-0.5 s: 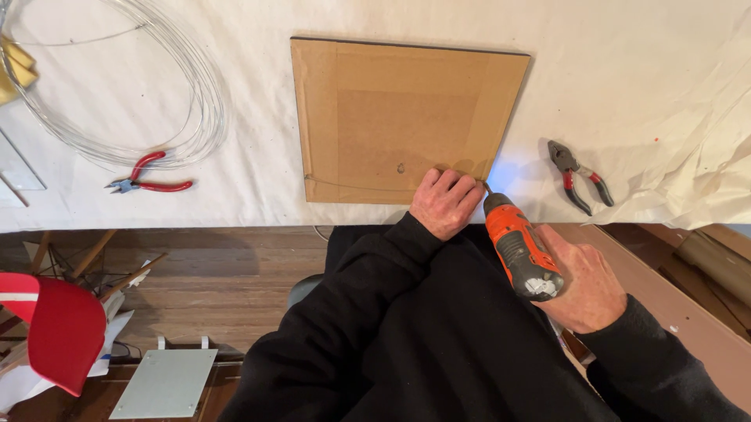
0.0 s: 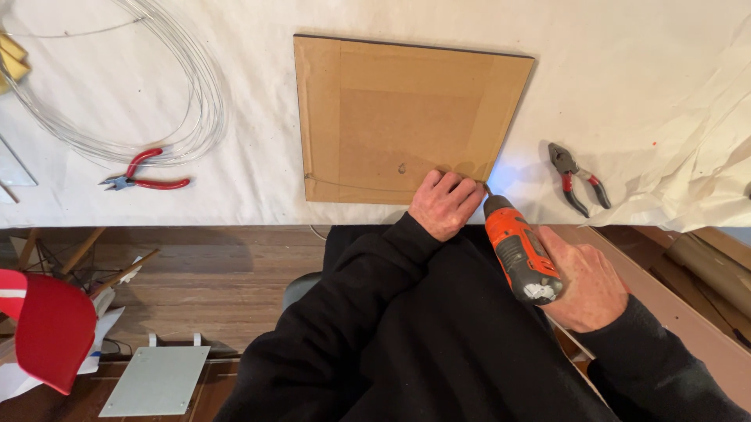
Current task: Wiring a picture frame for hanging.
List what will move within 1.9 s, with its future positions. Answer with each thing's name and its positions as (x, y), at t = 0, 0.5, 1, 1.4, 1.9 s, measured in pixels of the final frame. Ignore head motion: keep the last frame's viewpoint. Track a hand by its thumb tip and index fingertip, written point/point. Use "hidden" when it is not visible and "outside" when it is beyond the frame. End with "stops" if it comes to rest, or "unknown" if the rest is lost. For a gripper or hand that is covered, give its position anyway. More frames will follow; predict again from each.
orange and black cordless drill: (520, 250) (519, 251) (519, 250) (523, 243) (530, 273)
left hand: (473, 199)/(479, 187) (475, 202)/(483, 188) (476, 200)/(482, 188) (475, 200)/(483, 187) (399, 195)/(397, 187)
right hand: (522, 274)/(530, 234) (521, 270)/(531, 237) (526, 269)/(537, 241) (525, 263)/(540, 244) (539, 306)/(539, 250)

